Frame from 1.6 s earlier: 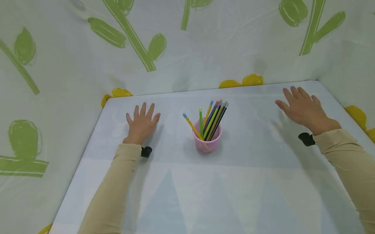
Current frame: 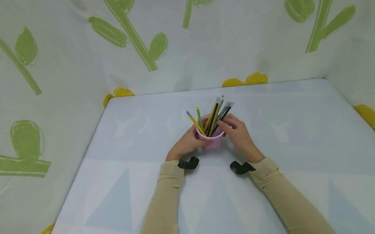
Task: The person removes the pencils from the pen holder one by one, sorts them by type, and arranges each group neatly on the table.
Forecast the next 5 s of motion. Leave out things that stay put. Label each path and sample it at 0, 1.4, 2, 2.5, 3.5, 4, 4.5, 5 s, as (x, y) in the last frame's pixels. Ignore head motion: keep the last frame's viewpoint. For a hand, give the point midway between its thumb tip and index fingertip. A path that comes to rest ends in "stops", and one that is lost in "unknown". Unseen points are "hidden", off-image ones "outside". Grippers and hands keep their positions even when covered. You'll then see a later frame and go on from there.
black pencil with white eraser: (223, 119) (232, 114) (238, 111) (249, 110) (244, 115) (240, 115) (240, 118) (240, 120)
right hand: (217, 124) (227, 116) (236, 112) (247, 106) (242, 112) (240, 113) (239, 115) (241, 119)

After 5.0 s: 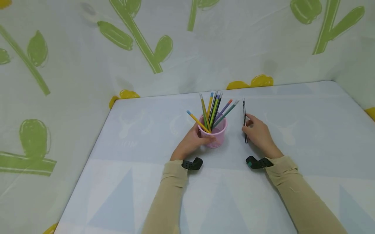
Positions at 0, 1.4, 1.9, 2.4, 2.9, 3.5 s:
right hand: (246, 121) (246, 115) (236, 116) (226, 120) (218, 125) (215, 129)

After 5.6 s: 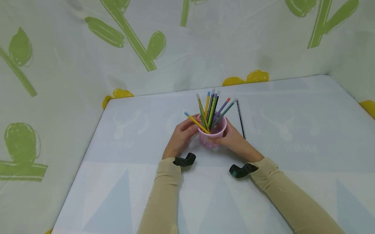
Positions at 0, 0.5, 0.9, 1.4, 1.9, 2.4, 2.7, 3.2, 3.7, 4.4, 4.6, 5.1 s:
yellow pencil with blue eraser: (197, 124) (197, 125) (197, 124) (197, 124) (196, 123) (189, 120) (181, 119) (179, 119) (184, 120) stops
left hand: (199, 124) (199, 124) (199, 122) (196, 123) (192, 121) (178, 114) (169, 113) (172, 111) (182, 114) (185, 119) (186, 120) (185, 123)

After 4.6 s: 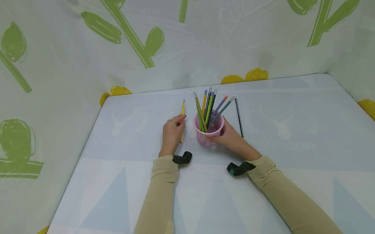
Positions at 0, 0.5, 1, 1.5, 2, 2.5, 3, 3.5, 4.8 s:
yellow pencil with blue eraser: (183, 121) (182, 120) (176, 117) (174, 117) (175, 114) (174, 121) stops
left hand: (184, 119) (183, 121) (180, 119) (179, 119) (180, 118) (168, 110) (183, 110) (195, 112) (202, 119)

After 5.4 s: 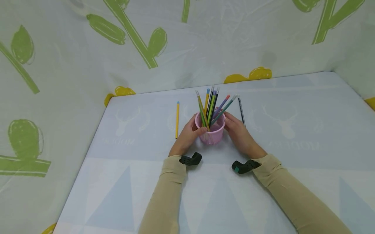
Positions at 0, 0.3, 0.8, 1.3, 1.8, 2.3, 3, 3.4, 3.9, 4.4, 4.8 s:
teal pencil with white eraser: (223, 111) (223, 114) (224, 115) (227, 113) (235, 108) (246, 104) (256, 102) (259, 106) (256, 107) (252, 109) (249, 111)
right hand: (221, 114) (220, 114) (221, 114) (225, 110) (235, 105) (249, 100) (258, 95) (261, 96) (255, 103) (252, 107) (250, 110)

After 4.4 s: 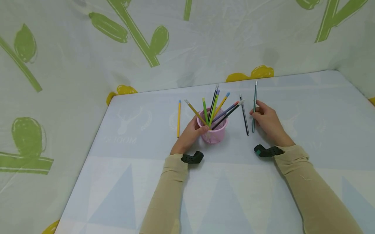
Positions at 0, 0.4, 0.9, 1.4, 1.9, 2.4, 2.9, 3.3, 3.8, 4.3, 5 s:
right hand: (254, 106) (252, 109) (249, 113) (249, 114) (248, 113) (245, 105) (233, 109) (226, 111) (220, 114) (218, 116) (218, 118)

